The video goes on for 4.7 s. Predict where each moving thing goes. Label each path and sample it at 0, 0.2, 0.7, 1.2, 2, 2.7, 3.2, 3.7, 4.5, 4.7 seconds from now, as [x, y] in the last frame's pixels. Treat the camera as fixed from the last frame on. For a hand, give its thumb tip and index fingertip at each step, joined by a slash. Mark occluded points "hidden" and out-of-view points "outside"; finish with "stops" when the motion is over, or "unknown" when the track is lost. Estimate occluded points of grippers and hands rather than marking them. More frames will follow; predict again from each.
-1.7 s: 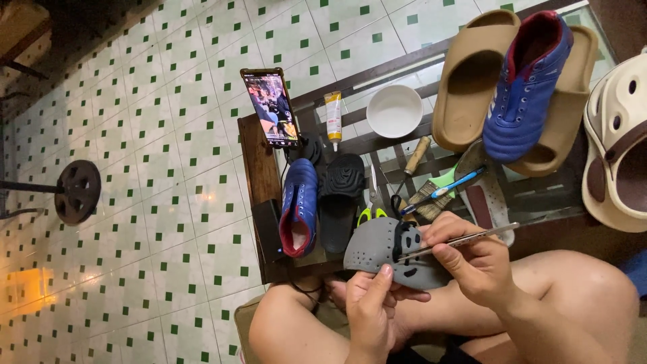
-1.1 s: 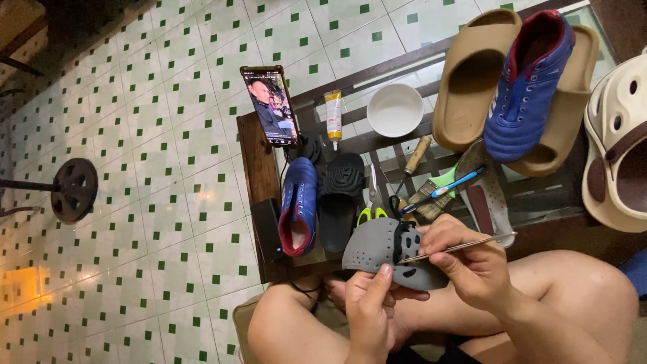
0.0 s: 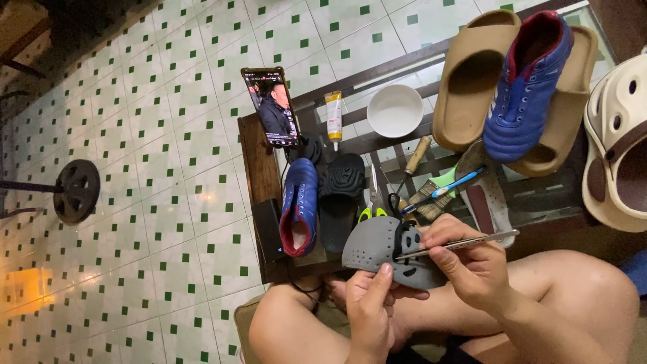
left hand: [385, 268]/[403, 267] [384, 268]/[401, 268] [384, 269]/[403, 264] [383, 270]/[393, 275] [377, 260]/[398, 264] [377, 259]/[397, 273] [387, 265]/[404, 275] [391, 271]/[392, 288] [392, 272]/[399, 271] [389, 269]/[398, 268]

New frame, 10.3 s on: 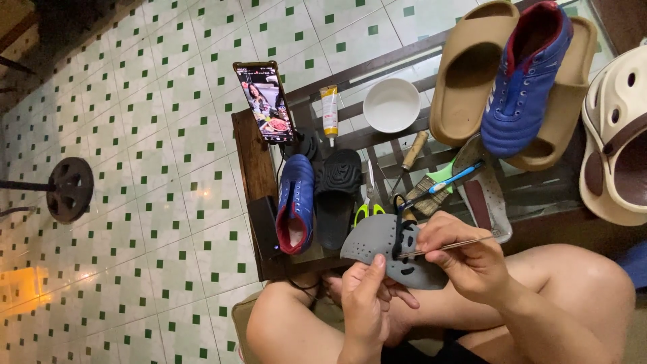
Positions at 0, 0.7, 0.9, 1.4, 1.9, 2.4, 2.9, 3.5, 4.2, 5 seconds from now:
left hand: [375, 259]/[388, 273] [375, 257]/[390, 272] [375, 257]/[393, 269] [375, 260]/[392, 270] [378, 256]/[395, 258] [374, 256]/[393, 266] [375, 254]/[393, 272] [379, 257]/[401, 268] [385, 264]/[396, 270] [382, 264]/[395, 271]

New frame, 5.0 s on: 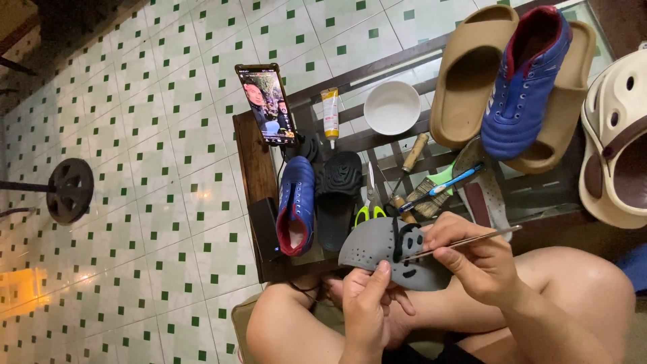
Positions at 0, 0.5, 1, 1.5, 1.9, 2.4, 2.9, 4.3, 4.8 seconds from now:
metal tweezers: [461, 243] [458, 246] [456, 250] [459, 245] [461, 251] [461, 246] [459, 251] [478, 228] [442, 216]
right hand: [436, 256]/[433, 251] [430, 258]/[428, 254] [427, 262]/[428, 258] [430, 255]/[429, 249] [430, 262]/[430, 258] [433, 258]/[430, 252] [429, 261]/[428, 258] [485, 222]/[459, 245] [443, 202]/[432, 230]

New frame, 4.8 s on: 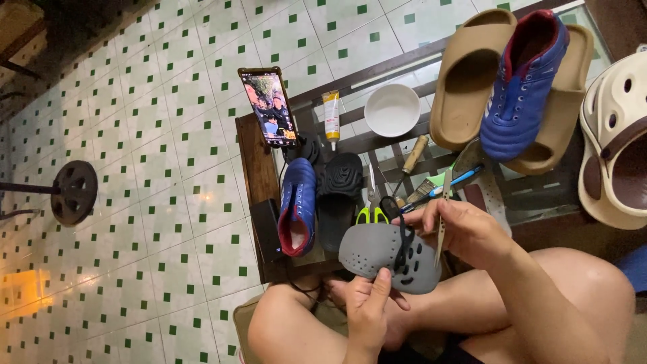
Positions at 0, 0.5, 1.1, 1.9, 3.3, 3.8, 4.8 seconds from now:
gray perforated clog upper: [389, 257] [386, 261] [390, 265] [385, 246] [357, 218] [357, 215] [364, 225]
metal tweezers: [443, 215] [460, 209] [463, 213] [472, 158] [436, 204] [409, 208] [409, 211]
black shoelace: [403, 233] [415, 228] [409, 220] [405, 207] [353, 202] [357, 200] [367, 209]
left hand: [385, 274]/[397, 267] [386, 276]/[396, 277] [386, 274]/[395, 281] [366, 254]/[376, 257] [340, 232]/[350, 237] [346, 232]/[364, 234] [264, 289]/[274, 293]
right hand: [444, 202]/[433, 230] [463, 201]/[446, 226] [460, 217]/[439, 232] [469, 160]/[442, 161] [407, 214]/[399, 207] [388, 219]/[381, 212] [387, 223]/[383, 223]

